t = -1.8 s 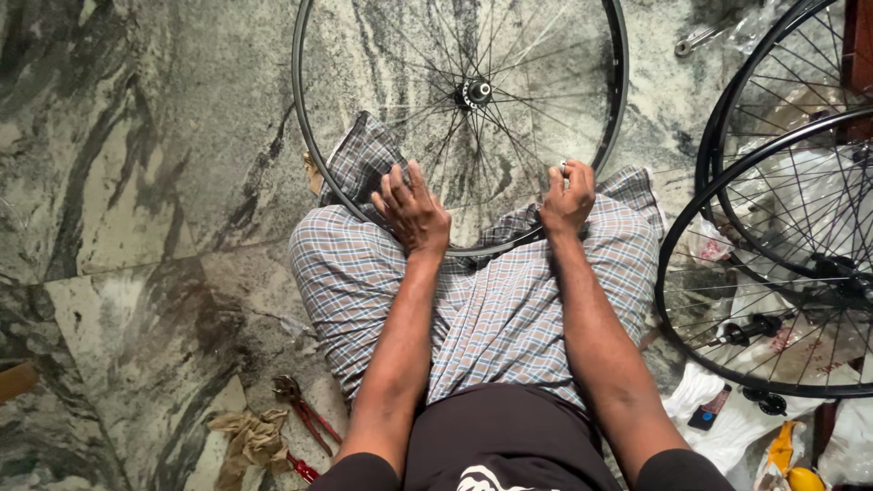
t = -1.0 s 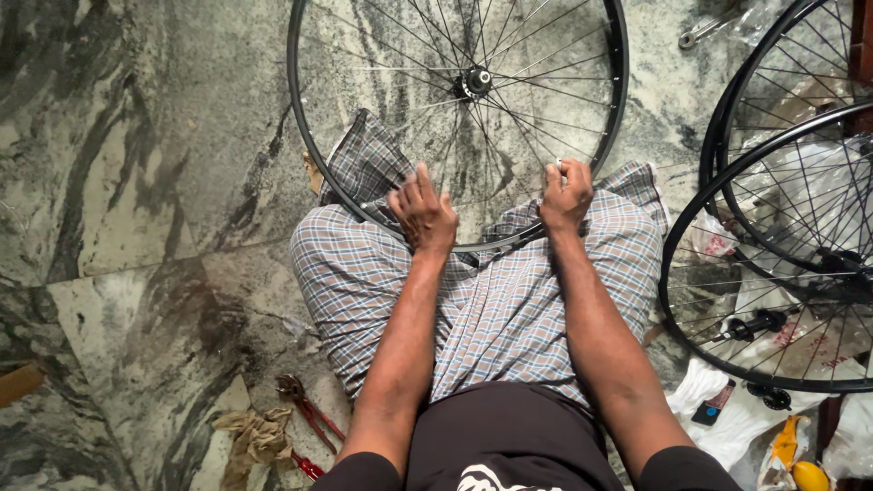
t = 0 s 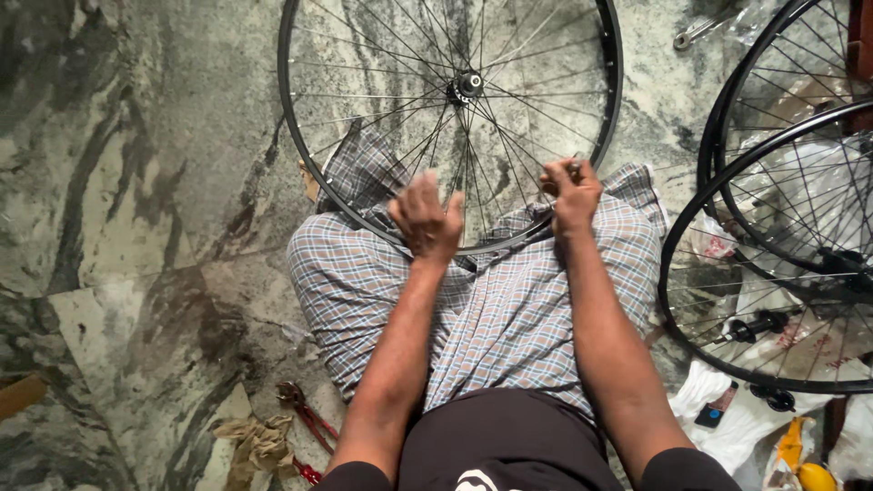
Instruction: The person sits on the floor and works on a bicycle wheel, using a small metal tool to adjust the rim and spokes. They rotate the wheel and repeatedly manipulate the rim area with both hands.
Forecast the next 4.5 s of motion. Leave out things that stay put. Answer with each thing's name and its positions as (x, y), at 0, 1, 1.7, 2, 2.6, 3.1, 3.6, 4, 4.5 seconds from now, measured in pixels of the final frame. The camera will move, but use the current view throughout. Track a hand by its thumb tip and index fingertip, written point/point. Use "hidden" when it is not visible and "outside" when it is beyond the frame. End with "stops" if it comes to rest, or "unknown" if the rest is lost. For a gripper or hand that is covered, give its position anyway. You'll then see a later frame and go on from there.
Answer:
black spoked bicycle wheel: (456, 87) (459, 88) (460, 82) (474, 67) (480, 66) (470, 68) (470, 70) (476, 54) (485, 23)
small ring-shaped metal spoke wrench: (573, 169) (523, 172) (588, 162) hidden hidden hidden hidden hidden hidden
left hand: (459, 190)/(432, 168) (470, 217)/(431, 178) (453, 190)/(453, 182) (441, 162)/(467, 173) (439, 233)/(445, 232) (465, 226)/(468, 212) (464, 221)/(468, 208) (465, 220)/(469, 220) (472, 177)/(458, 170)
right hand: (554, 163)/(559, 167) (493, 194)/(522, 176) (576, 163)/(580, 166) (627, 159)/(620, 173) (642, 141)/(618, 150) (630, 152)/(607, 160) (616, 149)/(596, 154) (608, 154)/(591, 159) (572, 176)/(559, 188)

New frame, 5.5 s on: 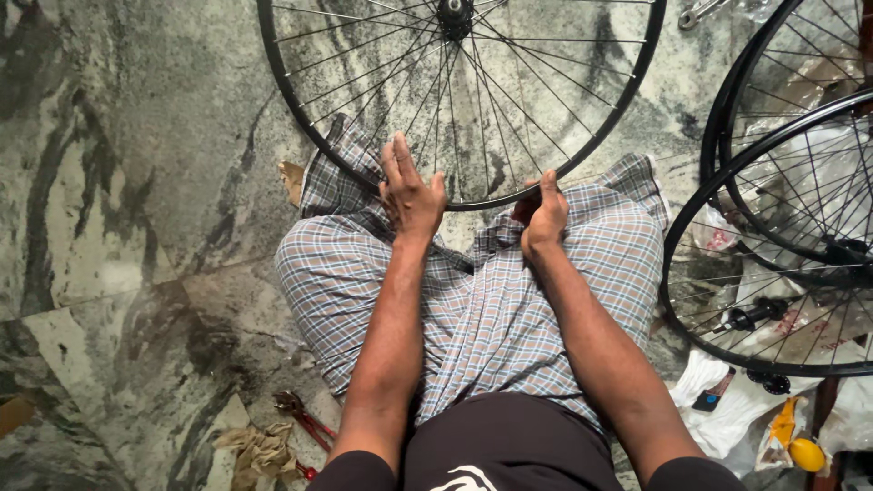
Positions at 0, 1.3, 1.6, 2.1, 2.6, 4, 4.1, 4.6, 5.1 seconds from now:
black spoked bicycle wheel: (457, 16) (444, 23) (454, 15) (457, 17) (449, 31) (436, 8) (440, 3) (459, 3) (467, 15)
small ring-shaped metal spoke wrench: hidden hidden hidden hidden hidden (530, 97) (515, 105) (521, 116) (566, 94)
left hand: (439, 173)/(395, 132) (439, 183)/(395, 152) (275, 265)/(249, 258) (332, 357)/(326, 361) (314, 358)/(309, 361) (463, 134)/(409, 103) (461, 139)/(411, 105) (434, 138)/(417, 104) (473, 124)/(443, 96)
right hand: (554, 173)/(528, 187) (567, 167)/(542, 177) (578, 162)/(549, 168) (610, 160)/(574, 163) (621, 159)/(588, 160) (489, 134)/(525, 86) (488, 136)/(511, 98) (493, 139)/(514, 127) (532, 127)/(559, 92)

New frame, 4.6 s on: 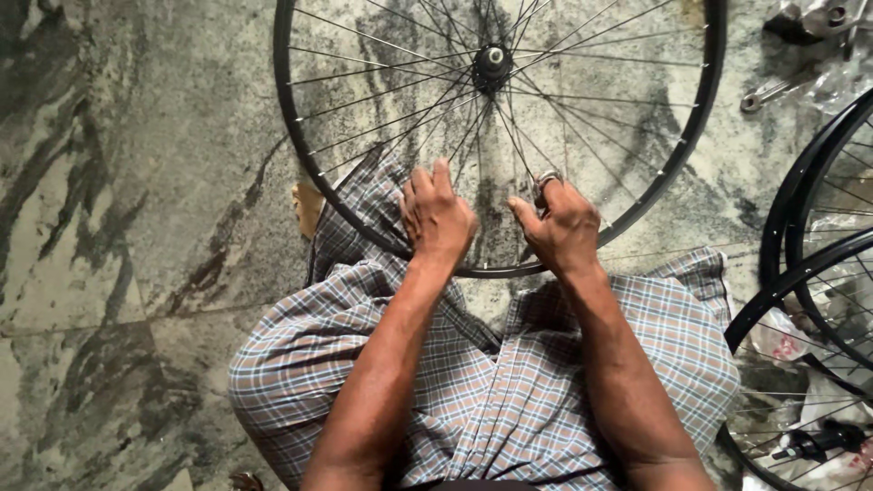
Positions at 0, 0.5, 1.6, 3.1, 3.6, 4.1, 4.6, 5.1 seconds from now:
black spoked bicycle wheel: (495, 68) (502, 80) (512, 79) (516, 72) (528, 55) (522, 50) (527, 52) (540, 60)
small ring-shaped metal spoke wrench: (547, 184) (596, 168) (582, 174) (597, 157) (661, 126) (513, 230) (599, 178) (607, 176)
left hand: (454, 196)/(441, 160) (496, 186)/(469, 155) (503, 195)/(472, 165) (480, 200)/(462, 157) (533, 81)/(520, 42) (542, 53)/(538, 50) (532, 59)/(535, 52) (528, 59)/(532, 57)
right hand: (515, 204)/(539, 194) (558, 196)/(588, 165) (548, 197)/(575, 180) (558, 165)/(584, 166) (611, 146)/(661, 106) (508, 242)/(514, 232) (573, 191)/(601, 207) (581, 190)/(599, 204)

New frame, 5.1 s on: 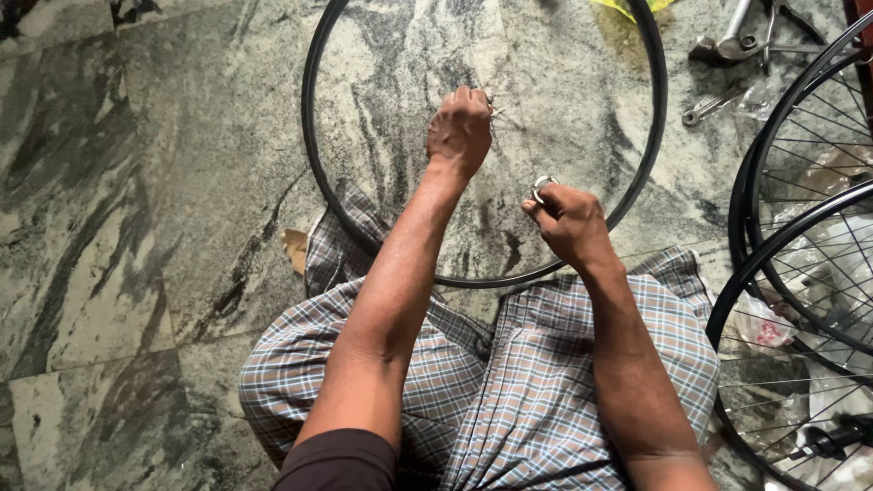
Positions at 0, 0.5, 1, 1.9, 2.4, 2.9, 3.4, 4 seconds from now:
black spoked bicycle wheel: (482, 109) (480, 111) (484, 114) (496, 117) (509, 120) (511, 123) (510, 137) (512, 137)
small ring-shaped metal spoke wrench: (544, 188) (544, 184) (545, 186) (542, 185) (533, 197) (537, 197) (648, 148) (621, 153)
left hand: (472, 110)/(475, 108) (476, 118)/(478, 112) (475, 117)/(478, 112) (465, 249)/(430, 217) (442, 220)/(416, 182) (440, 203)/(420, 182) (386, 181)/(370, 167) (355, 176)/(341, 160)
right hand: (525, 203)/(544, 213) (524, 199)/(546, 208) (526, 200)/(542, 206) (528, 199)/(539, 198) (521, 210)/(532, 204) (522, 209)/(534, 204) (632, 152)/(628, 161) (616, 155)/(620, 167)

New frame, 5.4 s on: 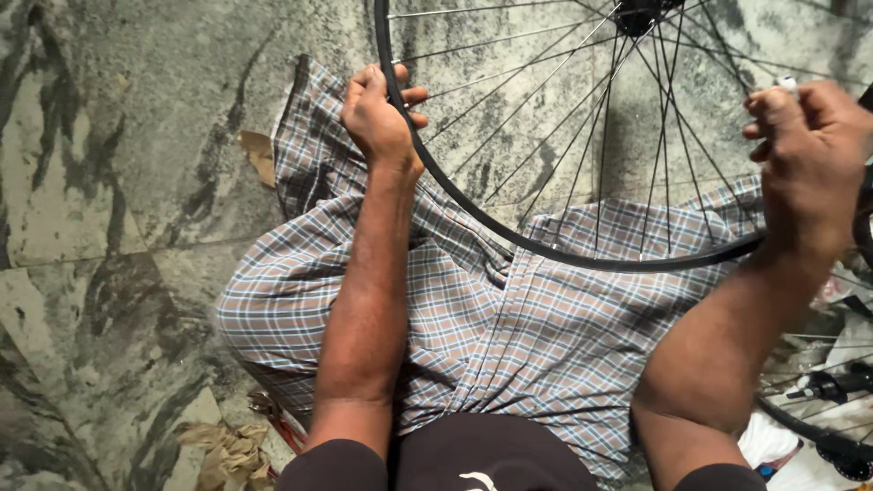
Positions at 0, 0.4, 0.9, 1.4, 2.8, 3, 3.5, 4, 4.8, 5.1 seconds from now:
black spoked bicycle wheel: (638, 20) outside (602, 2) (608, 1) (621, 35) (612, 30) (591, 22) (588, 36) outside outside
small ring-shaped metal spoke wrench: (788, 87) (751, 47) (789, 36) (737, 47) (762, 53) (775, 68) (739, 174) (645, 185) (685, 142) hidden
left hand: (368, 68)/(387, 67) (355, 62)/(374, 64) (368, 55)/(379, 61) (397, 62)/(351, 31) (483, 101)/(472, 92) (376, 48)/(349, 57) (362, 48)/(393, 65) (401, 52)/(386, 30) (406, 186)/(585, 85) (474, 208)/(663, 88)
right hand: (775, 96)/(762, 106) (761, 52)/(732, 64) (806, 55)/(771, 55) (750, 39)/(747, 45) (770, 48)/(769, 53) (784, 64)/(778, 73) (754, 166)/(744, 171) (643, 183)/(648, 188) (699, 138)/(688, 147) (688, 132)/(675, 145)

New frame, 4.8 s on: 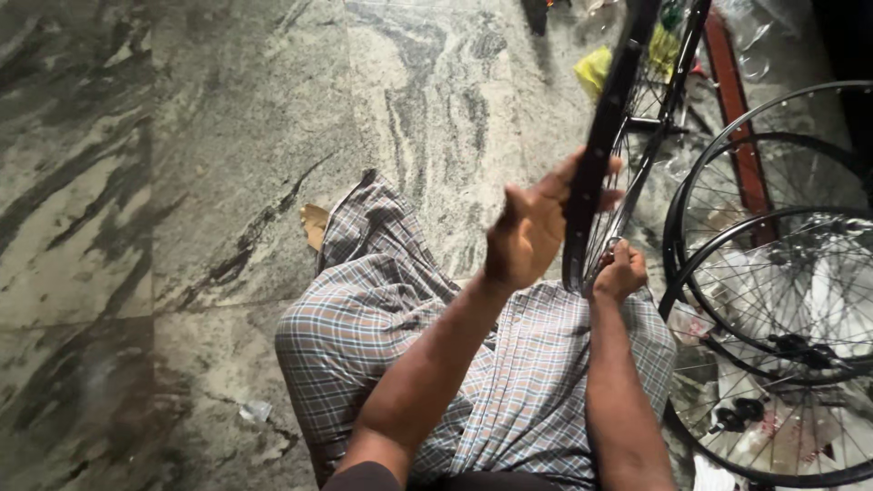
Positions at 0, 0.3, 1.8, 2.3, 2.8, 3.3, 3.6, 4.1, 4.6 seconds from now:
black spoked bicycle wheel: (634, 123) (654, 121) (541, 151) (539, 159) (535, 153) (538, 138) (522, 148) stops
small ring-shaped metal spoke wrench: (615, 244) hidden (597, 235) (646, 229) (674, 232) (692, 225) (666, 222) (670, 231) (698, 225)
left hand: (504, 190)/(589, 153) (543, 203)/(625, 157) (441, 203)/(440, 214) (427, 201)/(404, 191) (395, 152)/(375, 131) (370, 133)/(353, 116) (372, 140)/(366, 136) (375, 149)/(368, 142) (346, 143)/(356, 158)
right hand: (624, 241)/(618, 248) (616, 237)/(609, 247) (600, 231)/(600, 240) (662, 216)/(656, 223) (665, 224)/(656, 228) (680, 218)/(671, 222) (656, 211)/(650, 218) (656, 213)/(650, 211) (682, 212)/(676, 214)

